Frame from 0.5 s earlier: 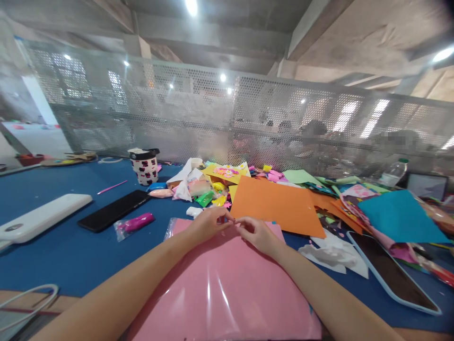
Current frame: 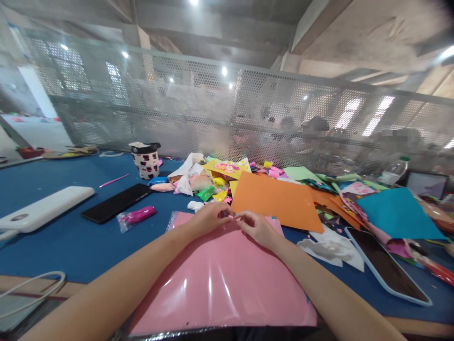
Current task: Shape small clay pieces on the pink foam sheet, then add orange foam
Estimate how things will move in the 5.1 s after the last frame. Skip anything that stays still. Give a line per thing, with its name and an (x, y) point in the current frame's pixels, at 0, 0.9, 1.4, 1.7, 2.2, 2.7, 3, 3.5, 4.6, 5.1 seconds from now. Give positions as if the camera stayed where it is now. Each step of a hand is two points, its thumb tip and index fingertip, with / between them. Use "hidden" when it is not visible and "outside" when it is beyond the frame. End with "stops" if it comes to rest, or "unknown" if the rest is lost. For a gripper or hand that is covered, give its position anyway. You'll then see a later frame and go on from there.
left hand: (232, 217)/(231, 218) (233, 221)/(228, 223) (238, 225)/(232, 230) (237, 220)/(230, 229) (237, 223)/(230, 230) (237, 222)/(232, 226) (238, 222)/(234, 221) (235, 221)/(234, 217) (235, 218)/(233, 219) (238, 222)/(233, 220)

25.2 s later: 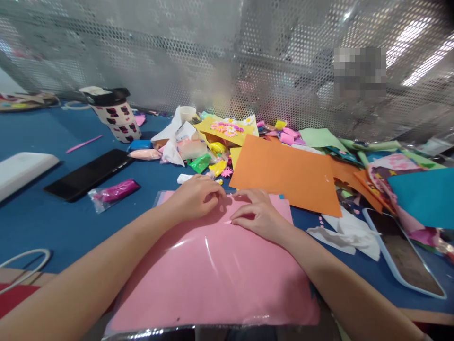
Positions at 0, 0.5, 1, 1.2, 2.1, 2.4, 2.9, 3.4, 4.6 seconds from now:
small light pink clay piece: (223, 198) (222, 209) (231, 204) (229, 201) (235, 208) stops
left hand: (215, 195)/(224, 199) (217, 209)/(225, 208) (230, 206)/(230, 208) (227, 200)/(222, 207) (233, 208)/(228, 211) (233, 206)/(230, 211) (233, 207)/(232, 212) (231, 208)/(232, 211) (229, 207)/(229, 210)
right hand: (231, 220)/(230, 222) (234, 219)/(231, 221) (232, 207)/(231, 207) (241, 197)/(239, 199) (235, 207)/(234, 211) (238, 207)/(235, 210) (233, 211)/(237, 212) (233, 212)/(237, 213) (235, 211)/(234, 214)

